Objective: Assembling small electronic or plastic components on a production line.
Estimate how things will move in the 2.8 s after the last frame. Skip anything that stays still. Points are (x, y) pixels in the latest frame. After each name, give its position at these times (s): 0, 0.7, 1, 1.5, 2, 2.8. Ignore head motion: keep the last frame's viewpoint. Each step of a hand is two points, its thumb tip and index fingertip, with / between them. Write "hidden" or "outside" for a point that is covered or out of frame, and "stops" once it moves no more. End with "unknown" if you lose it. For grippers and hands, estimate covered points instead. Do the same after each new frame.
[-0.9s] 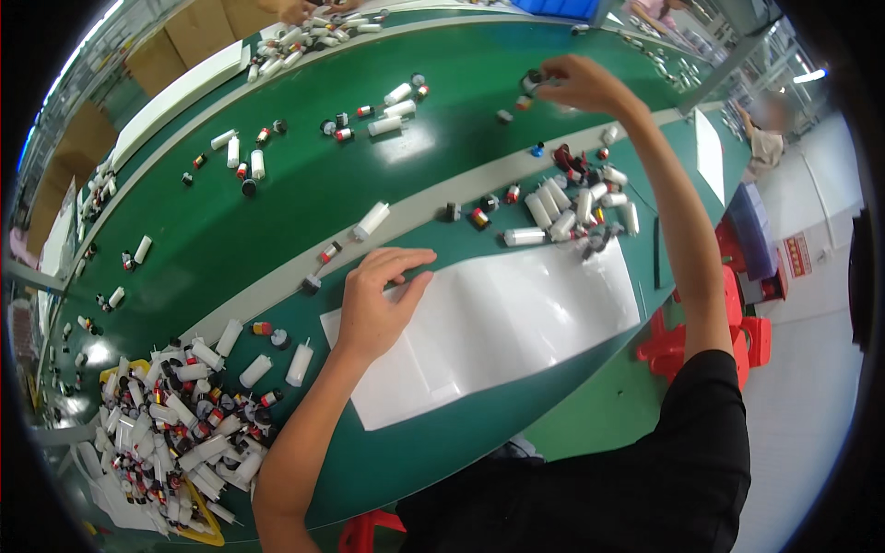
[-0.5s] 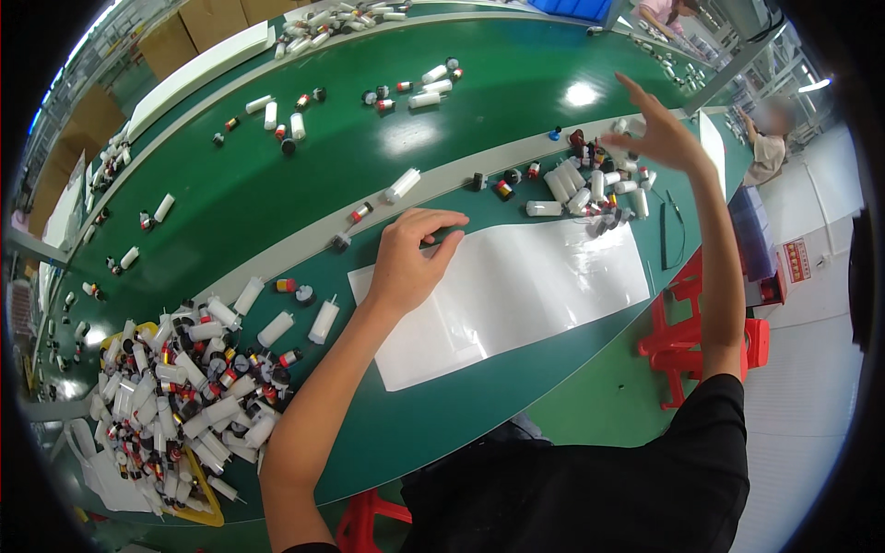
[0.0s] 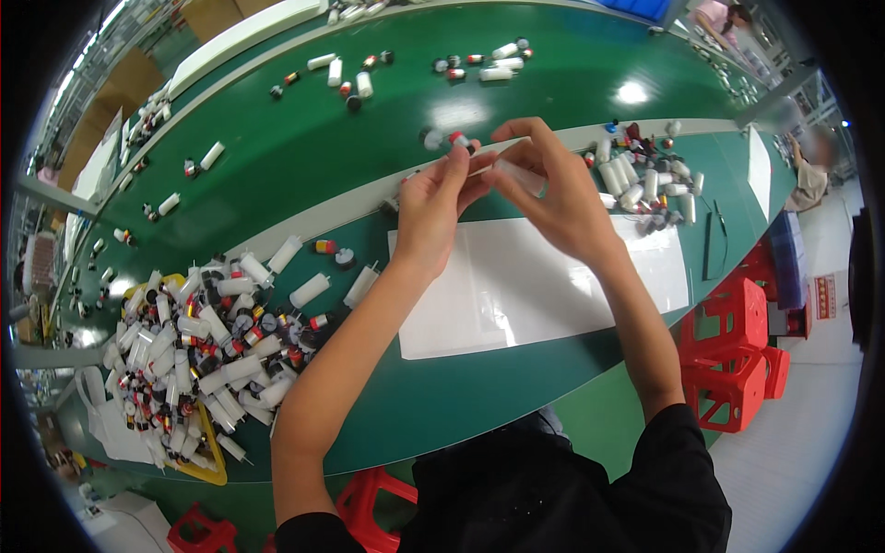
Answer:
red and yellow component with wired gray cap: (460, 142) (481, 170) (483, 173) (473, 171) (480, 175) (489, 179)
white plastic cylinder: (520, 176) (524, 196) stops
small white adhesive strip: hidden hidden hidden hidden (495, 339) (493, 181)
left hand: (456, 145)/(482, 147) (480, 174)/(475, 151) (480, 172)/(479, 156) (464, 162)/(467, 157) (473, 164)/(478, 161) (479, 173)/(485, 166)
right hand: (501, 172)/(501, 152) (502, 193)/(511, 187) (503, 194)/(513, 187) (502, 279)/(507, 259) (512, 338)/(515, 330) (504, 170)/(500, 163)

